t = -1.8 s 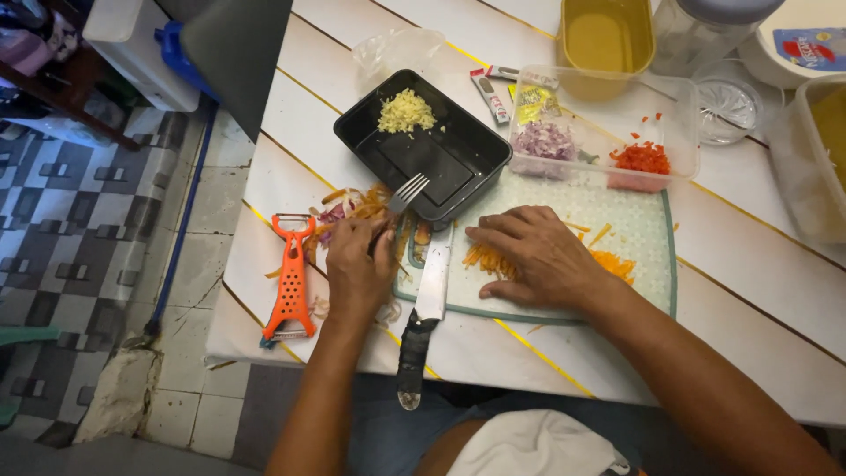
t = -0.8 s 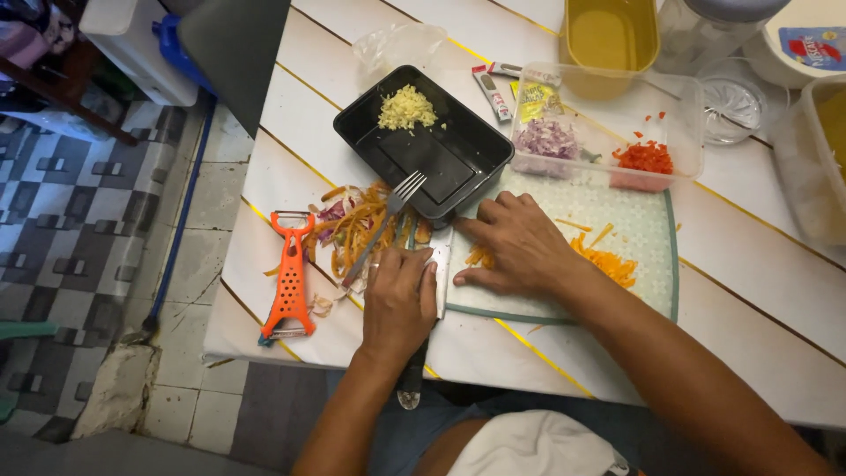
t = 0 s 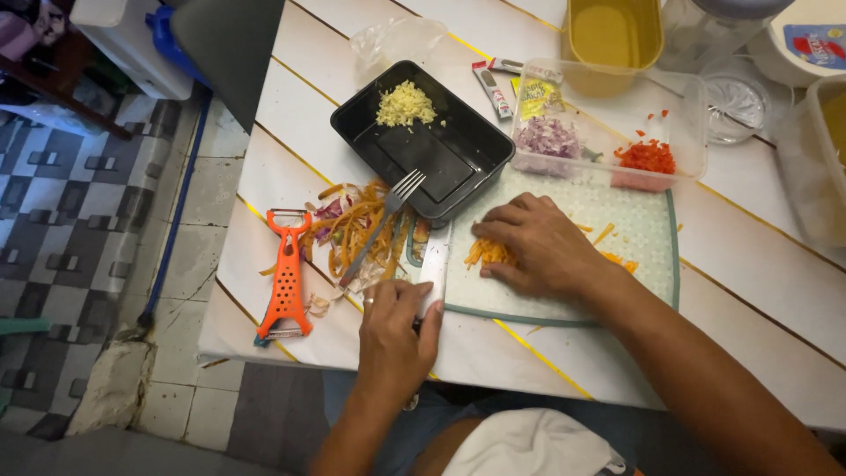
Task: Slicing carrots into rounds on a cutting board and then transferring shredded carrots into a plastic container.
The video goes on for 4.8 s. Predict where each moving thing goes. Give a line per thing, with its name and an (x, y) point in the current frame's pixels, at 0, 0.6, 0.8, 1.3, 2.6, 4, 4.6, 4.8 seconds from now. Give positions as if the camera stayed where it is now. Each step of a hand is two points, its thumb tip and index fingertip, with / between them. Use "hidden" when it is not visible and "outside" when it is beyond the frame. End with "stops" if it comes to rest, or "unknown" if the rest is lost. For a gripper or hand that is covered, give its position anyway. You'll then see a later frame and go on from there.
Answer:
bunch of julienned carrot strips: (490, 251) (491, 254) (482, 257) (485, 257) (503, 253) (512, 255) (499, 255) (503, 259)
left hand: (437, 303)/(430, 284) (457, 292)/(448, 265) (451, 303)/(437, 273) (462, 280)/(457, 260) (479, 269)/(480, 252) (474, 274)/(476, 241) (479, 271)/(479, 248) (487, 274)/(486, 257)
right hand: (481, 276)/(473, 235) (476, 278)/(475, 232) (468, 271)/(475, 248) (487, 263)/(494, 256) (499, 266)/(487, 237) (508, 273)/(501, 233) (491, 278)/(488, 245) (494, 274)/(495, 252)

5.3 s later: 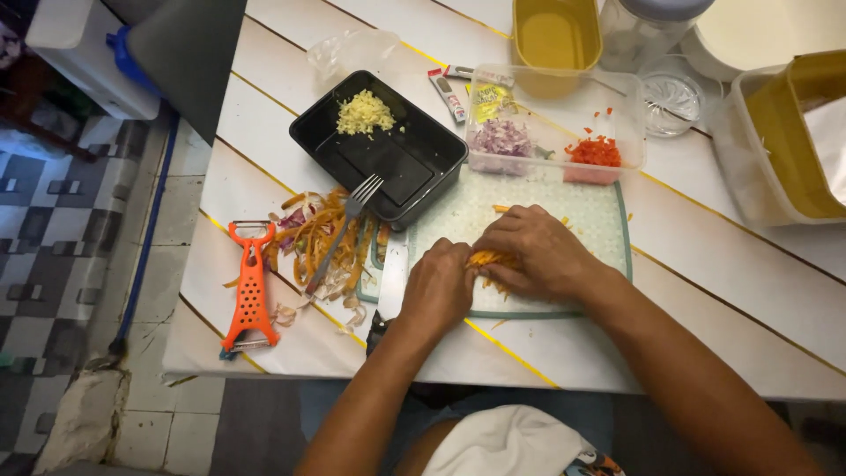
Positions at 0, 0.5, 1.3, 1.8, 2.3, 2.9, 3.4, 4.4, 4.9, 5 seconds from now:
left hand: (471, 274)/(469, 264) (461, 276)/(460, 258) (468, 275)/(464, 246) (460, 267)/(462, 248) (453, 271)/(449, 243) (457, 269)/(458, 249) (453, 271)/(446, 250) (459, 271)/(455, 249) (460, 268)/(456, 241) (458, 272)/(451, 240)
right hand: (481, 271)/(478, 252) (483, 271)/(480, 248) (494, 260)/(486, 241) (485, 267)/(474, 249) (492, 252)/(487, 238) (479, 273)/(474, 248) stops

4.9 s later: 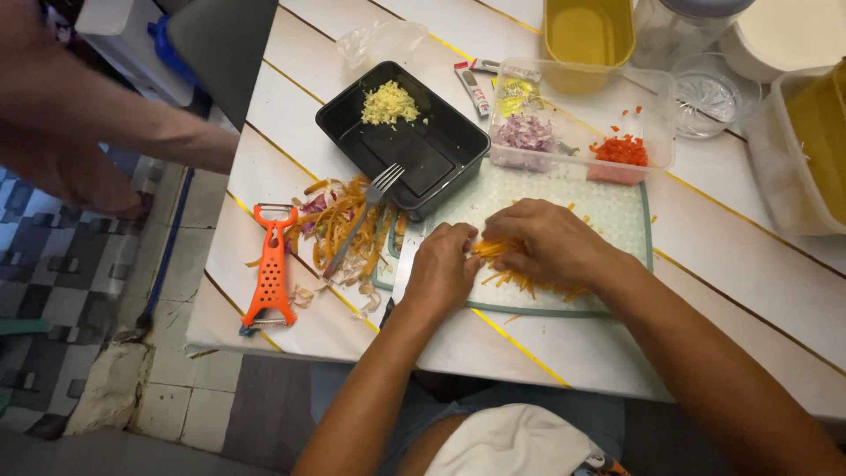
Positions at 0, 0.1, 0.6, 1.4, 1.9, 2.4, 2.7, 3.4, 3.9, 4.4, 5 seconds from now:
left hand: (477, 261)/(474, 234) (474, 264)/(469, 233) (474, 260)/(475, 245) (478, 267)/(472, 250) (479, 266)/(476, 247) (477, 270)/(470, 252) (477, 271)/(468, 255) (484, 269)/(474, 258) (485, 267)/(476, 251) (409, 300)/(400, 286) (346, 351)/(345, 342)
right hand: (498, 263)/(490, 237) (496, 263)/(487, 239) (495, 263)/(489, 247) (495, 262)/(490, 245) (489, 265)/(486, 252) (495, 264)/(488, 243) (499, 278)/(485, 244) (497, 265)/(493, 251) (496, 262)/(499, 253) (496, 265)/(502, 263) (494, 267)/(492, 261)

